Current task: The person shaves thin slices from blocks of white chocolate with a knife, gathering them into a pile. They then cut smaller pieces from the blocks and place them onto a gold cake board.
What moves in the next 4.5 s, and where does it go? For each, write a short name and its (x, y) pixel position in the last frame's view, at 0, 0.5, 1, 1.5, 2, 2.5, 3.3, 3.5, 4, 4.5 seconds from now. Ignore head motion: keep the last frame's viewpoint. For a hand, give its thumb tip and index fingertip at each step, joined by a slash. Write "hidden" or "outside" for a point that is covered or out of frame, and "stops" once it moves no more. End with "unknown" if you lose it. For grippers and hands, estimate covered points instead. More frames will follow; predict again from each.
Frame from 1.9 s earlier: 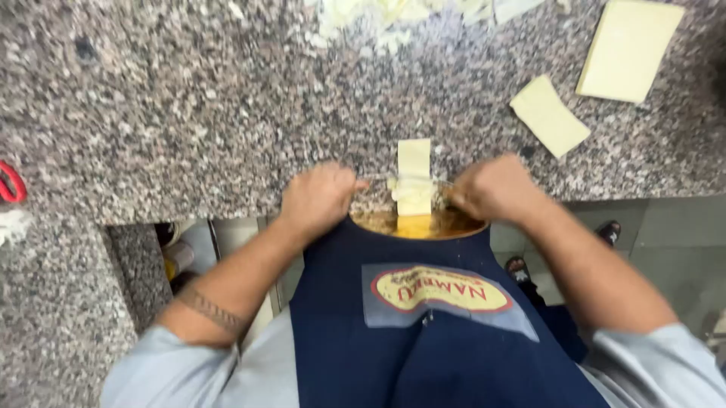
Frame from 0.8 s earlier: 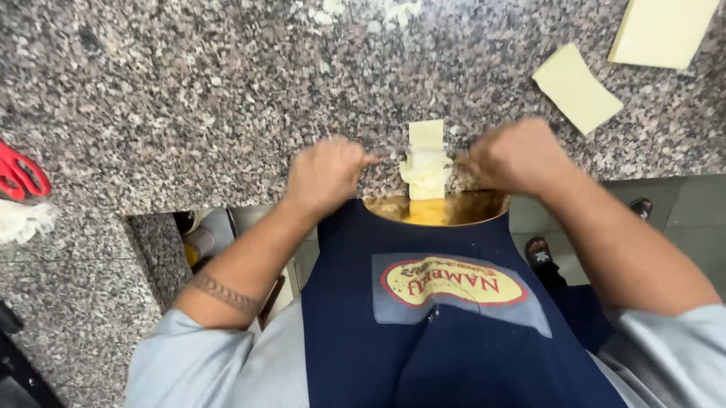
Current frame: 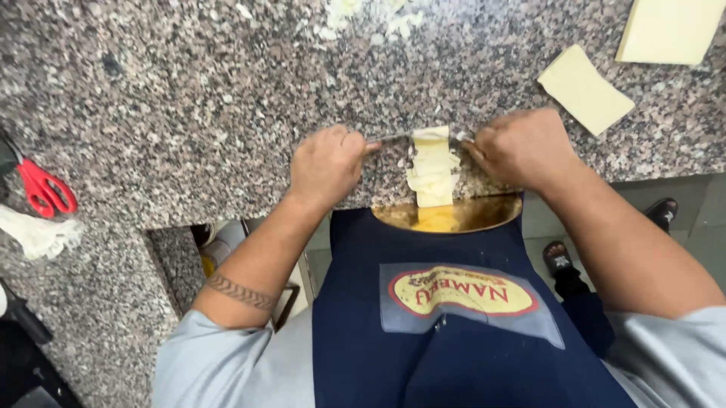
long metal palette knife: (414, 138) (417, 134) (421, 127) (426, 133) outside outside (350, 50) (341, 50) stops
small square white chocolate piece: (434, 190) (434, 190) (434, 190) (434, 190) (434, 190) (434, 190) (435, 171) (431, 171) (427, 149) (403, 145)
left hand: (373, 147)/(351, 154) (378, 149)/(355, 158) (379, 142)/(357, 150) (383, 145)/(353, 149) outside outside (337, 63)/(354, 74) (329, 61)/(349, 62) stops
right hand: (470, 146)/(501, 151) (471, 144)/(499, 157) (479, 145)/(494, 148) (479, 139)/(512, 128) outside outside (468, 175)/(423, 161) (455, 168)/(419, 156) (476, 146)/(477, 128) (407, 169)/(381, 115)

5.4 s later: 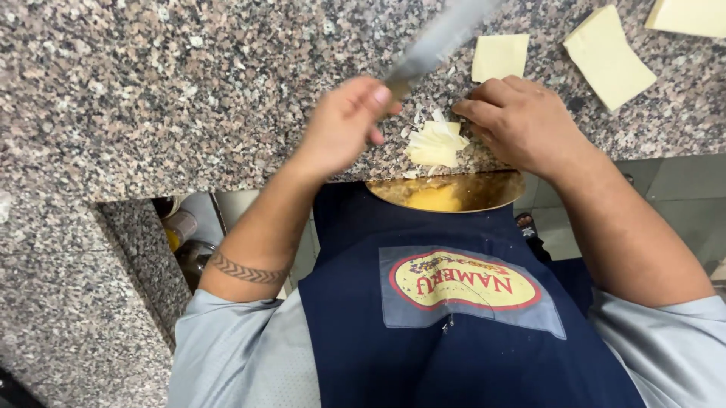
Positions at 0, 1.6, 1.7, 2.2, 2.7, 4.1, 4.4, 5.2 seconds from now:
long metal palette knife: (433, 48) outside outside outside outside outside outside outside
thin notched white chocolate piece: (437, 144) hidden hidden outside outside outside outside outside
left hand: (382, 89)/(391, 97) (313, 54)/(339, 67) (307, 54)/(335, 67) (312, 56)/(336, 69) (313, 49)/(333, 62) (465, 58)/(469, 14) (433, 30)/outside (289, 55)/(307, 58)
right hand: (471, 128)/(457, 107) outside outside outside outside outside outside outside

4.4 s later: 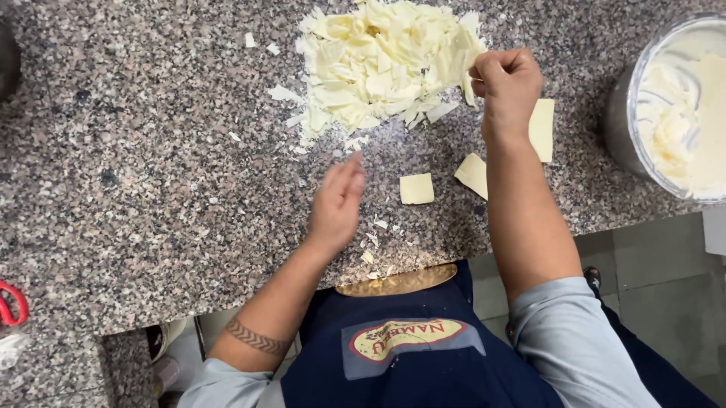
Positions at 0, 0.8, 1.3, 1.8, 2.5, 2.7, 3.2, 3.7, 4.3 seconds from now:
long metal palette knife: (379, 145) (287, 147) (290, 190) (283, 274) (339, 182) (359, 221) (325, 136) (316, 168) (321, 192)
small square white chocolate piece: (416, 188) (416, 188) (416, 188) (416, 188) (500, 157) (482, 158) (400, 211) (389, 230) (394, 253)
thin notched white chocolate piece: (467, 57) (530, 130) (573, 148) hidden hidden hidden (557, 164) stops
left hand: (362, 178)/(363, 154) (280, 202)/(292, 202) (261, 236)/(263, 233) (225, 285)/(242, 274) (293, 205)/(301, 193) (308, 244)/(319, 233) (290, 186)/(290, 177) (300, 200)/(301, 194) (308, 215)/(308, 208)
right hand: (484, 58)/(492, 64) (557, 121)/(560, 124) (597, 159)/(599, 155) unknown

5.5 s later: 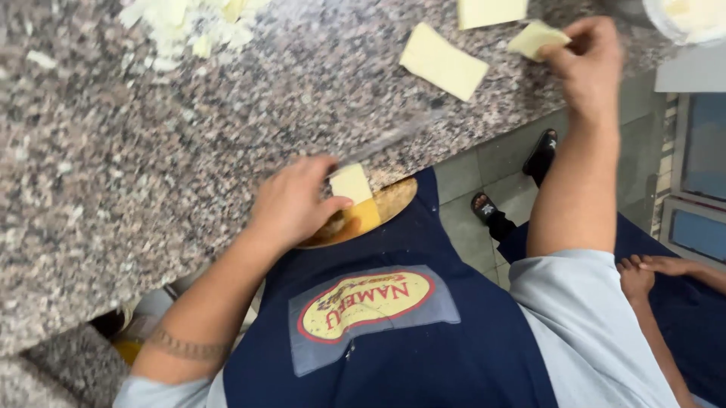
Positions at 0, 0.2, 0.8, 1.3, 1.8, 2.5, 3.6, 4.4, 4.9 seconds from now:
long metal palette knife: (383, 139) (388, 154) (375, 150) (345, 134) (375, 110) (388, 115) (340, 134) (321, 167) (311, 140)
small square white chocolate piece: (351, 184) (352, 190) (338, 192) (324, 169) (326, 157) (337, 156) (328, 154) stops
thin notched white chocolate piece: (537, 41) (556, 47) (407, 157) (368, 161) (357, 170) (351, 184) (330, 200) stops
left hand: (347, 201)/(330, 163) (344, 192)/(335, 157) (342, 207)/(311, 171) (291, 183)/(274, 166) (297, 147)/(306, 126) (309, 137)/(317, 128) (290, 166)/(276, 156) (266, 194)/(258, 196) (260, 166)/(238, 175)
right hand: (549, 53)/(571, 34) (567, 67)/(583, 55) (425, 142)/(424, 129) (390, 154)/(397, 142) (379, 171)/(384, 157) (368, 188)/(379, 177) (387, 156)/(391, 131) (379, 157)/(385, 156) (374, 126)/(382, 119)

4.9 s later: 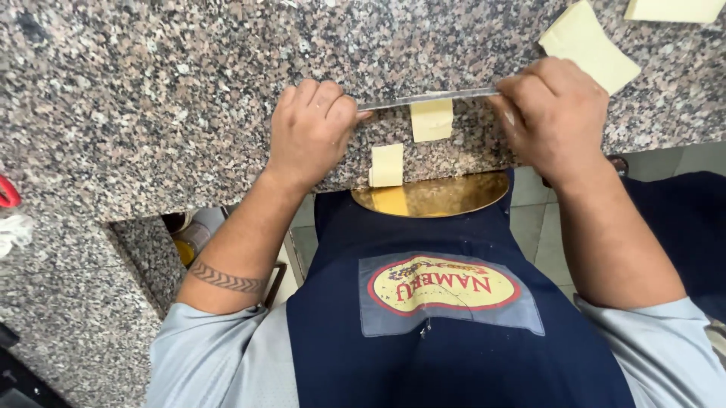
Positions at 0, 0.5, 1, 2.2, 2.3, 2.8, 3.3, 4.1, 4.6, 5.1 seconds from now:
long metal palette knife: (427, 99) (386, 10) (359, 14) (360, 24) (373, 27) (308, 65) (412, 143) (416, 156) (421, 157) (428, 162)
small square white chocolate piece: (431, 119) (431, 119) (431, 119) (428, 141) (427, 142) (416, 159) (431, 159) stops
thin notched white chocolate piece: (387, 165) (387, 165) (326, 164) (230, 99) stops
left hand: (368, 112)/(345, 116) (328, 75)/(323, 82) (318, 82)/(321, 88) (335, 86)/(351, 97) (341, 92)/(355, 101) (296, 132)/(301, 124) (341, 166)/(346, 154) (354, 168)/(348, 163) (361, 166)/(349, 165) (372, 167)/(356, 165)
right hand: (496, 100)/(510, 93) (425, 154)/(383, 131) (343, 150)/(329, 131) (423, 157)/(412, 135) (420, 159)/(410, 141) (436, 153)/(414, 139) (476, 143)/(486, 107) (483, 174)/(492, 171) (483, 172)/(500, 171) (487, 179)/(500, 177)

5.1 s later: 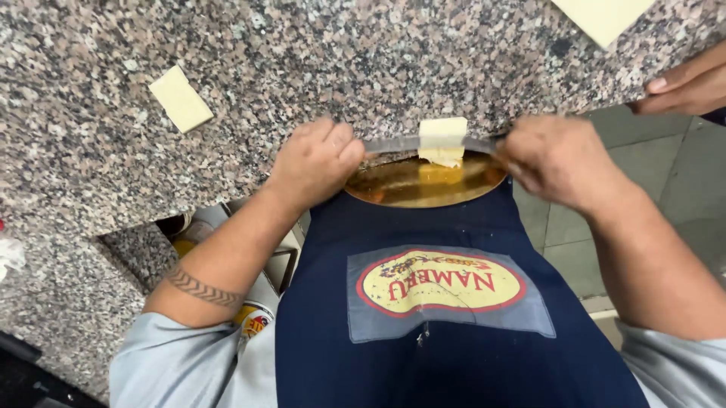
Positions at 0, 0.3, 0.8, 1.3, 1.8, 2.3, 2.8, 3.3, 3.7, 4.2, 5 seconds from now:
long metal palette knife: (425, 144) (427, 139) (426, 133) (414, 139) (403, 153) (406, 159) (405, 151) (403, 141) (406, 165) (415, 77) outside
left hand: (364, 155)/(345, 155) (367, 152)/(343, 150) (367, 149)/(340, 150) (357, 155)/(331, 155) (352, 163)/(325, 166) (352, 165)/(330, 168) (353, 168)/(330, 171) (348, 157)/(322, 162) (350, 179)/(327, 181) (343, 130)/(325, 129) (322, 89)/(319, 88)
right hand: (496, 156)/(510, 153) (498, 152)/(515, 149) (497, 150)/(511, 148) (483, 154)/(499, 148) (474, 158)/(485, 153) (476, 161)/(487, 156) (476, 160)/(486, 157) (474, 142)/(484, 139) (472, 168)/(483, 164) (492, 71)/(472, 30) outside

